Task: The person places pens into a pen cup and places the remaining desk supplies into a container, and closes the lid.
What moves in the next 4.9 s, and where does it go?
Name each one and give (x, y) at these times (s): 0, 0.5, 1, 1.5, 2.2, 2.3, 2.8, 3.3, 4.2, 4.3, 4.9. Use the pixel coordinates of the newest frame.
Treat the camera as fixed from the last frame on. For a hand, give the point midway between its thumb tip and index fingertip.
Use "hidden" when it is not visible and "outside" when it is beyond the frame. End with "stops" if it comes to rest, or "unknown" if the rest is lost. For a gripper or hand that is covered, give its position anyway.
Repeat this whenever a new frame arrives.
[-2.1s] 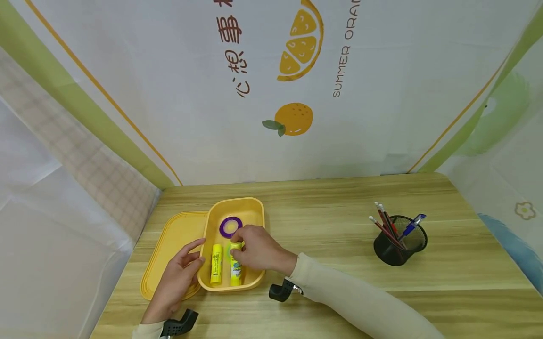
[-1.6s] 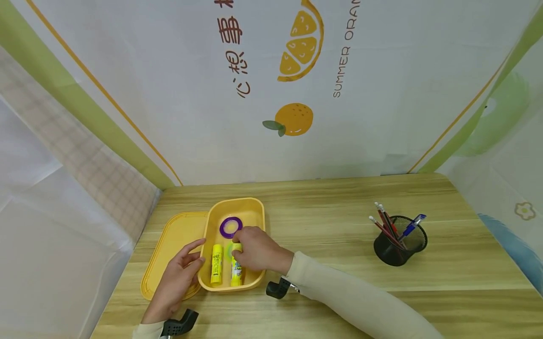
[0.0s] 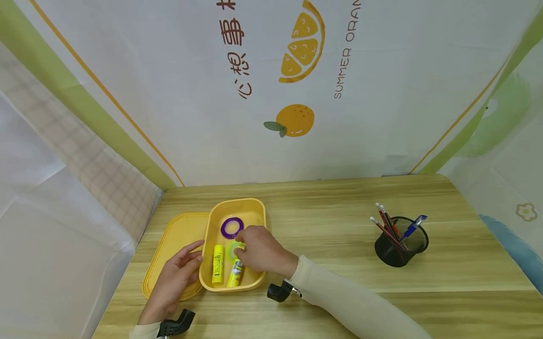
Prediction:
left hand: (197, 249) (189, 252) (172, 255) (154, 258) (139, 261) (139, 263) (139, 268) (140, 270) (145, 264) (142, 266) (137, 267)
right hand: (231, 248) (233, 248) (244, 247) (253, 249) (257, 247) stops

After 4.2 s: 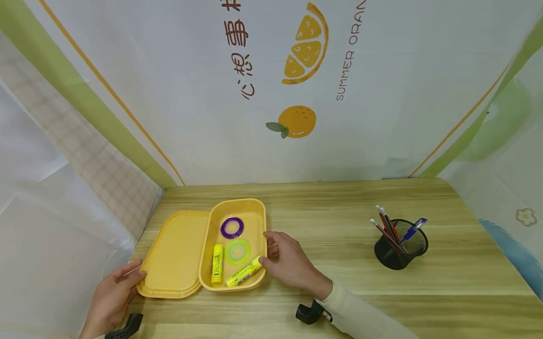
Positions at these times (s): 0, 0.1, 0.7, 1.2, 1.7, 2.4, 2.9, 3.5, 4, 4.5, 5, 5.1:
yellow plastic container lid: (175, 254) (175, 253) (176, 250) (177, 246) (180, 242) (184, 236) (197, 233) (216, 233) (222, 235) stops
left hand: (144, 262) (142, 264) (137, 265) (139, 258) (148, 251) (157, 246) (182, 245) (216, 249) (233, 253) (237, 254) (201, 242) (195, 242)
right hand: (257, 247) (257, 247) (258, 247) (258, 248) (259, 248) (256, 238) (248, 231) (237, 233) (230, 234) (236, 234) (241, 237) (241, 237)

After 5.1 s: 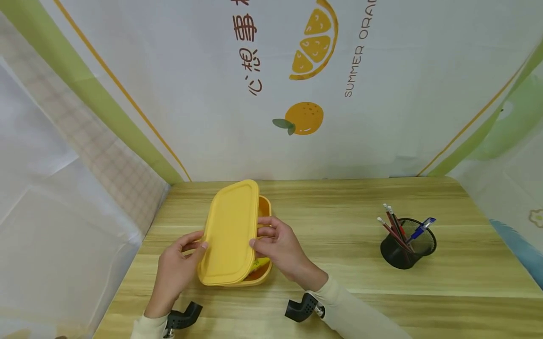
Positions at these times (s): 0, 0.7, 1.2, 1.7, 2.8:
yellow plastic container lid: (230, 234) (234, 234) (239, 237) stops
right hand: (247, 233) (257, 235) (265, 236) (265, 238) (267, 241)

